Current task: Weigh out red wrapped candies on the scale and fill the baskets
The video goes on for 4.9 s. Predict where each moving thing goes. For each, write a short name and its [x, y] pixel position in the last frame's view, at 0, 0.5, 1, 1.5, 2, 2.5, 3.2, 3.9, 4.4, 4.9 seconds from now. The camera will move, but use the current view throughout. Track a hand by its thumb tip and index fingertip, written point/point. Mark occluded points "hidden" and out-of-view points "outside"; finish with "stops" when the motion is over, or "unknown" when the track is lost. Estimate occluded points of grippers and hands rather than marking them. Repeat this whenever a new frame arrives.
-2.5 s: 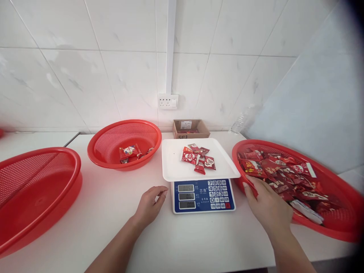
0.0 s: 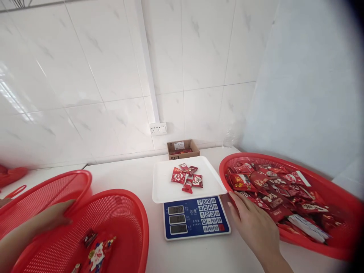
red plastic basket: [101, 184] [121, 171] [121, 172] [118, 173] stops
handful of red candies: [179, 176] [179, 176] [179, 176] [180, 178] [183, 176] [136, 166] hidden hidden hidden hidden
few red wrapped candies: [188, 185] [188, 185] [188, 185] [188, 185] [188, 185] [188, 185] [181, 178] hidden hidden hidden
bunch of red candy packets: [196, 178] [196, 178] [196, 178] [196, 178] [196, 178] [196, 178] [196, 178] [196, 178] [198, 174] [142, 160]

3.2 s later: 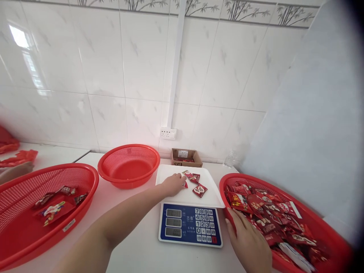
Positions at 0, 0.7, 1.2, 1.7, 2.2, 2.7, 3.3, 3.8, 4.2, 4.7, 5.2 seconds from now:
bunch of red candy packets: [197, 186] [197, 186] [199, 183] [151, 158] hidden hidden hidden hidden hidden hidden hidden
handful of red candy packets: hidden hidden hidden hidden hidden hidden [265, 205] [275, 193] [216, 180] [192, 185] [196, 186]
left hand: [185, 186]/[185, 182] [190, 187]/[186, 170] [207, 189]/[205, 186] [160, 160]/[157, 154] [146, 177]/[144, 171] [153, 203]/[153, 200] stops
right hand: [230, 221]/[229, 210] [230, 220]/[229, 210] [230, 221]/[229, 210] [230, 222]/[230, 211] [232, 219]/[228, 207] [249, 228]/[240, 204] [259, 210]/[255, 199] [263, 190]/[266, 198] [209, 172]/[211, 179] [185, 172]/[188, 177] [195, 171]/[198, 170]

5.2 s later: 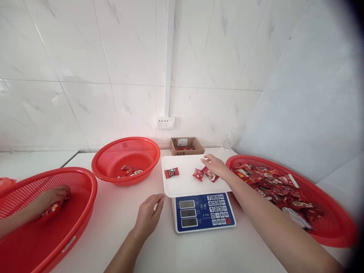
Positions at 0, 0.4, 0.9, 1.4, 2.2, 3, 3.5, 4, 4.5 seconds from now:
handful of red candy packets: [205, 174] [205, 174] [188, 178] [198, 175] stops
right hand: [202, 159]/[203, 158] [181, 173]/[183, 163] [182, 177]/[183, 179] [257, 187]/[255, 185] [267, 207]/[259, 192] [285, 177]/[275, 176] [213, 186]/[202, 182] [284, 180]/[277, 177] [253, 177]/[252, 176]

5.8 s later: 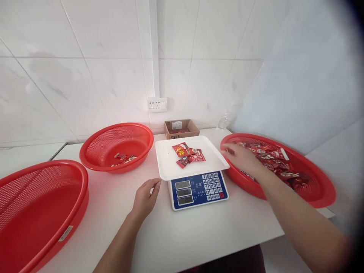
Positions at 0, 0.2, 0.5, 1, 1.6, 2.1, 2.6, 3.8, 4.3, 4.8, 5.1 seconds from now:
red plastic basket: [37, 212] [37, 212] [37, 212] [37, 212] [37, 212] [37, 212] [37, 212] [37, 212] [37, 212] outside [75, 163]
red plastic basket: [117, 147] [117, 147] [117, 147] [117, 147] [117, 147] [117, 147] [117, 147] [117, 147] [119, 164] [16, 244] [16, 244]
left hand: [158, 184]/[161, 182] [159, 185]/[162, 182] [159, 184]/[161, 182] [161, 184]/[161, 182] [161, 184]/[162, 182] [158, 183]/[160, 182] [160, 184]/[162, 182] [149, 173]/[148, 166] [103, 179]/[104, 175] [63, 203]/[59, 183] [70, 196]/[92, 173]
right hand: [222, 151]/[219, 147] [256, 159]/[254, 160] [259, 172]/[258, 172] [264, 170]/[261, 169] [269, 153]/[266, 152] [204, 149]/[203, 146] [251, 173]/[250, 173] [250, 172]/[247, 172] unknown

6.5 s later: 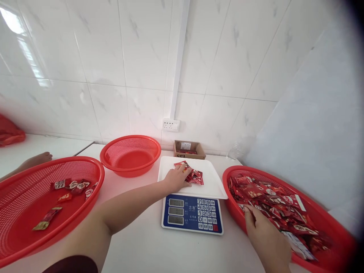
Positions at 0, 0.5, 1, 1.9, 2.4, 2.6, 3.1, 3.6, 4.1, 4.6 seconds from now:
red and yellow candy packet: [181, 165] [181, 165] [181, 165] [183, 166] [171, 158] [164, 157] [148, 154] stops
red and white candy packet: [197, 177] [193, 177] [193, 171] [123, 169] stops
red candy packet: hidden hidden hidden hidden hidden hidden hidden [254, 189] [193, 174] [193, 174]
left hand: [192, 185]/[192, 169] [165, 162]/[167, 161] [152, 172]/[149, 168] [142, 177]/[143, 168] [139, 179]/[141, 171] [140, 180]/[142, 171] [141, 178]/[142, 169] [147, 182]/[150, 172] [146, 181]/[148, 174] [146, 181]/[148, 175]
right hand: [248, 209]/[245, 207] [192, 184]/[191, 172] [192, 166]/[189, 165] [179, 169]/[183, 162] [159, 152]/[163, 156] unknown

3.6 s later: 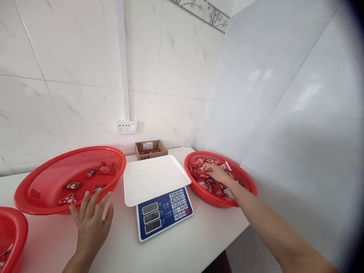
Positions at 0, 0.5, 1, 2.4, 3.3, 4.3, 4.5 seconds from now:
red candy packet: [207, 169] [162, 175] stops
handful of small red candies: hidden hidden [202, 182] [167, 168] [159, 181] stops
right hand: [209, 173]/[205, 171] [187, 160]/[185, 152] [200, 190]/[196, 174] [164, 164]/[163, 157] [156, 177]/[156, 166] [154, 180]/[153, 172] [161, 173]/[159, 167]

